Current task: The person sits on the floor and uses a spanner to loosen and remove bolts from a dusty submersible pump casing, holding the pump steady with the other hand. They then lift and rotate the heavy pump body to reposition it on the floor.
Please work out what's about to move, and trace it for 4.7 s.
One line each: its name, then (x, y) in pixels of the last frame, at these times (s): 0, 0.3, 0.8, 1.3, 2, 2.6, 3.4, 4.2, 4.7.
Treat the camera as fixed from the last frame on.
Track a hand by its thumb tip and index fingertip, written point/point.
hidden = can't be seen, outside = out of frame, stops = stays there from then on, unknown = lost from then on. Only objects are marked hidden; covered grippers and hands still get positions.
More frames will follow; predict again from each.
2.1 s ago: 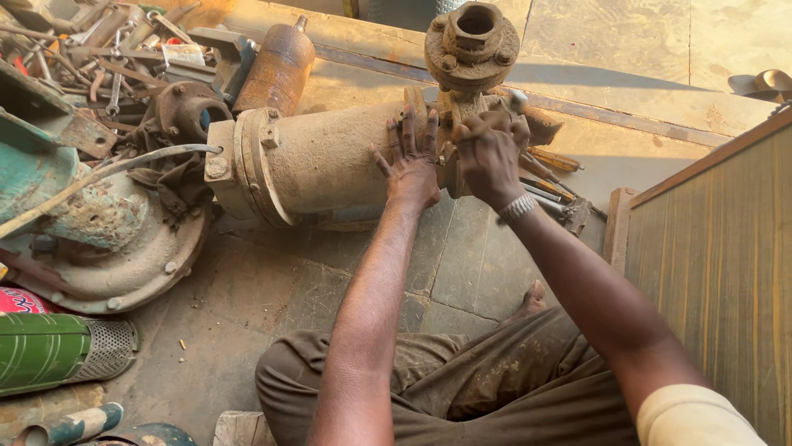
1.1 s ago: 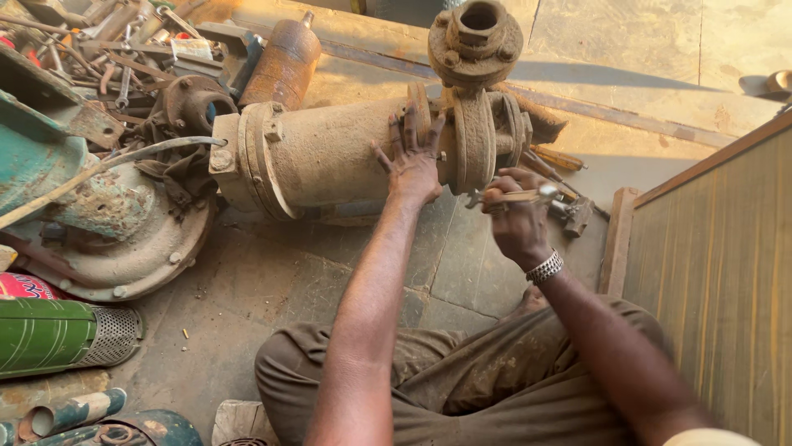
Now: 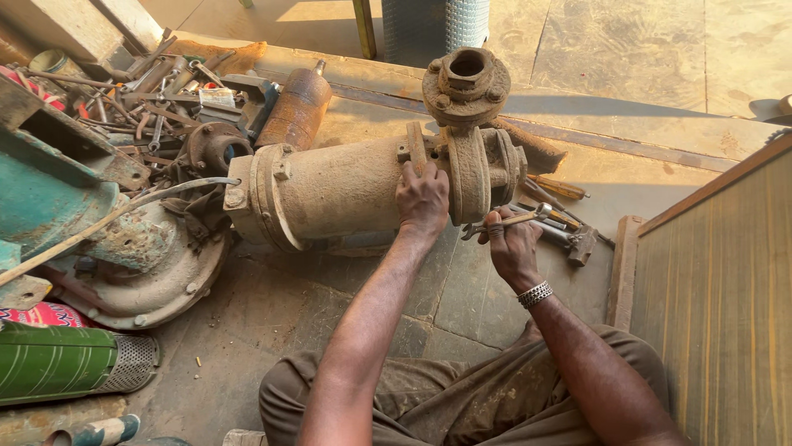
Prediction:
steel combination spanner: (510, 221) (505, 222) (500, 225) (500, 225) (494, 228) (488, 230) (492, 230) (471, 248) (464, 248)
left hand: (434, 179)/(431, 180) (431, 191)/(429, 186) (436, 190)/(432, 178) (449, 201)/(435, 173) (435, 193)/(435, 195) (434, 194)/(433, 199) (457, 199)/(444, 192) (428, 232)/(416, 216) (439, 189)/(432, 190)
right hand: (492, 210)/(487, 225) (488, 214)/(483, 229) (483, 216)/(482, 235) (482, 217)/(482, 236) (476, 223)/(478, 241) (471, 226)/(474, 239) (476, 223)/(475, 236) (461, 258)/(484, 272) (454, 257)/(475, 268)

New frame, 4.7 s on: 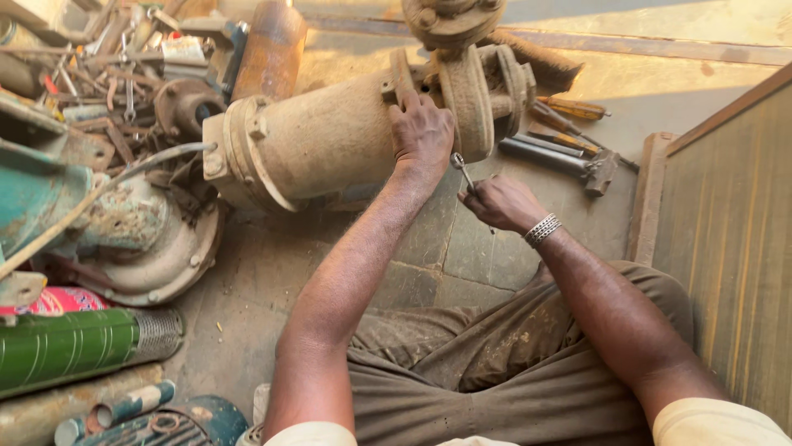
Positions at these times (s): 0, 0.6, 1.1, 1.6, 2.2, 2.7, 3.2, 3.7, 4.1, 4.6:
left hand: (437, 122)/(430, 125) (430, 122)/(413, 123) (423, 125)/(411, 127) (421, 119)/(416, 115) (429, 143)/(412, 115) (424, 130)/(411, 128) (440, 125)/(433, 123) (420, 122)/(413, 122) (425, 115)/(419, 120) (396, 220)/(390, 217)

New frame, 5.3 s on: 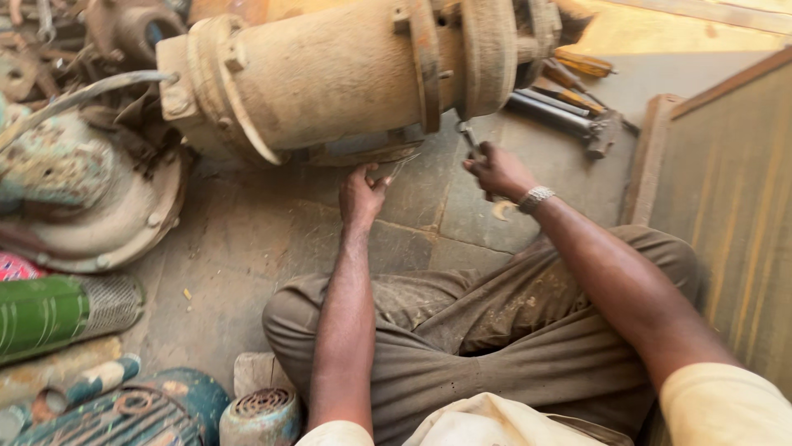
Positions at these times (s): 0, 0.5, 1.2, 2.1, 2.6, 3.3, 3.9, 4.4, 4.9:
steel combination spanner: (476, 154) (463, 161) (459, 172) (456, 171) (464, 160) stops
left hand: (389, 180)/(375, 167) (402, 190)/(392, 184) (416, 193)/(404, 186) (418, 186)/(409, 175) (370, 146)/(374, 145) (322, 48)/(306, 27) (319, 50)/(299, 31) (317, 46)/(296, 30) (295, 71)/(284, 55)
right hand: (463, 162)/(473, 161) (445, 172)/(437, 162) (440, 177)/(433, 172) (440, 175)/(431, 169) (456, 131)/(488, 99) (416, 154)/(469, 101) (494, 115)/(572, 39) (463, 143)/(502, 115) (518, 97)/(520, 96)

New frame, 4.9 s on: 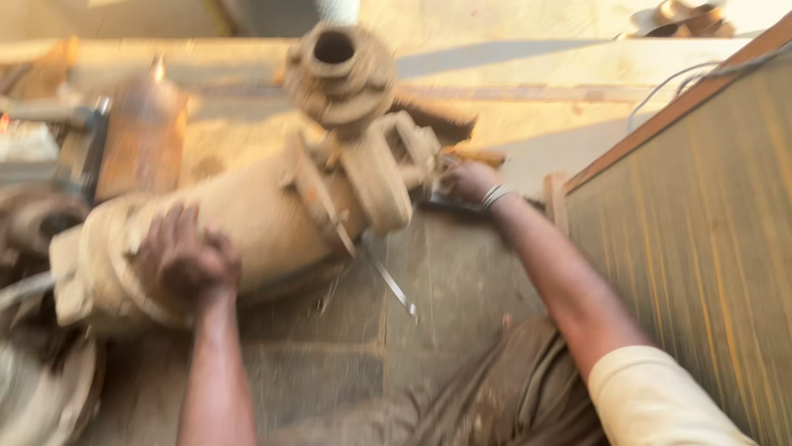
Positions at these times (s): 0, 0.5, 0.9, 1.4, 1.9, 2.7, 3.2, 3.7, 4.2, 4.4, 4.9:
long steel chisel: hidden hidden hidden (452, 257) (446, 253) (444, 262) (444, 242) (449, 278) (437, 277) (443, 269) (480, 209)
left hand: (207, 225)/(197, 209) (214, 220)/(200, 209) (233, 208)/(218, 192) (374, 251)/(375, 250) (400, 232)/(405, 249) (400, 234)/(410, 257) (396, 238)/(404, 256) (407, 245)/(412, 253) (406, 249)/(412, 249) (410, 245)/(412, 250) (402, 251)/(398, 251)
right hand: (439, 186)/(440, 183) (427, 191)/(424, 168) (488, 161)/(495, 149) (447, 265)/(454, 255) (457, 239)/(467, 241) (445, 254)/(453, 250) (431, 238)/(444, 241) (450, 268)/(451, 268) (441, 269)/(435, 267) (443, 267)/(440, 264) (484, 214)/(491, 204)

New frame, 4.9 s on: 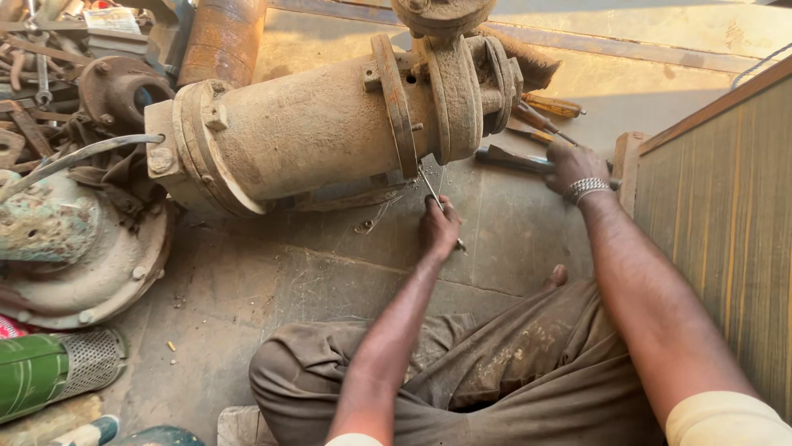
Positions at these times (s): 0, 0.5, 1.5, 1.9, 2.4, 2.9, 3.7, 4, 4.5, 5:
steel combination spanner: (439, 207) (432, 201) (450, 181) (452, 192) (443, 215) (450, 206) (456, 204) (452, 199) (447, 209) (457, 208)
left hand: (449, 195)/(444, 195) (448, 204)/(440, 192) (338, 94)/(313, 70) (343, 108)/(319, 79) (341, 117)/(317, 86) stops
right hand: (540, 172)/(549, 163) (488, 158)/(488, 158) (433, 180)/(446, 191) (448, 199)/(461, 193) (433, 194)/(441, 184) (430, 186)/(435, 188) (447, 189)/(449, 174) (438, 186)/(435, 180) (439, 196)/(441, 189) (448, 199)/(455, 198)

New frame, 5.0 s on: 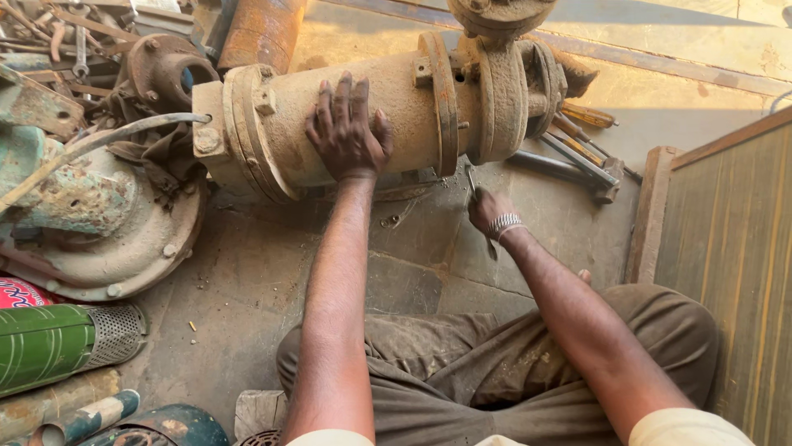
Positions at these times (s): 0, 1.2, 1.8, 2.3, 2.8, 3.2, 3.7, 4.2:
steel combination spanner: (480, 211) (478, 209) (475, 213) (478, 212) (482, 195) (476, 201) (482, 221) (462, 220)
right hand: (469, 201)/(476, 200) (468, 200)/(474, 199) (457, 197)/(459, 188) (466, 196)/(473, 194) (466, 189)/(475, 198) (462, 194)/(471, 197) (471, 212)/(476, 199) (453, 157)/(448, 154)

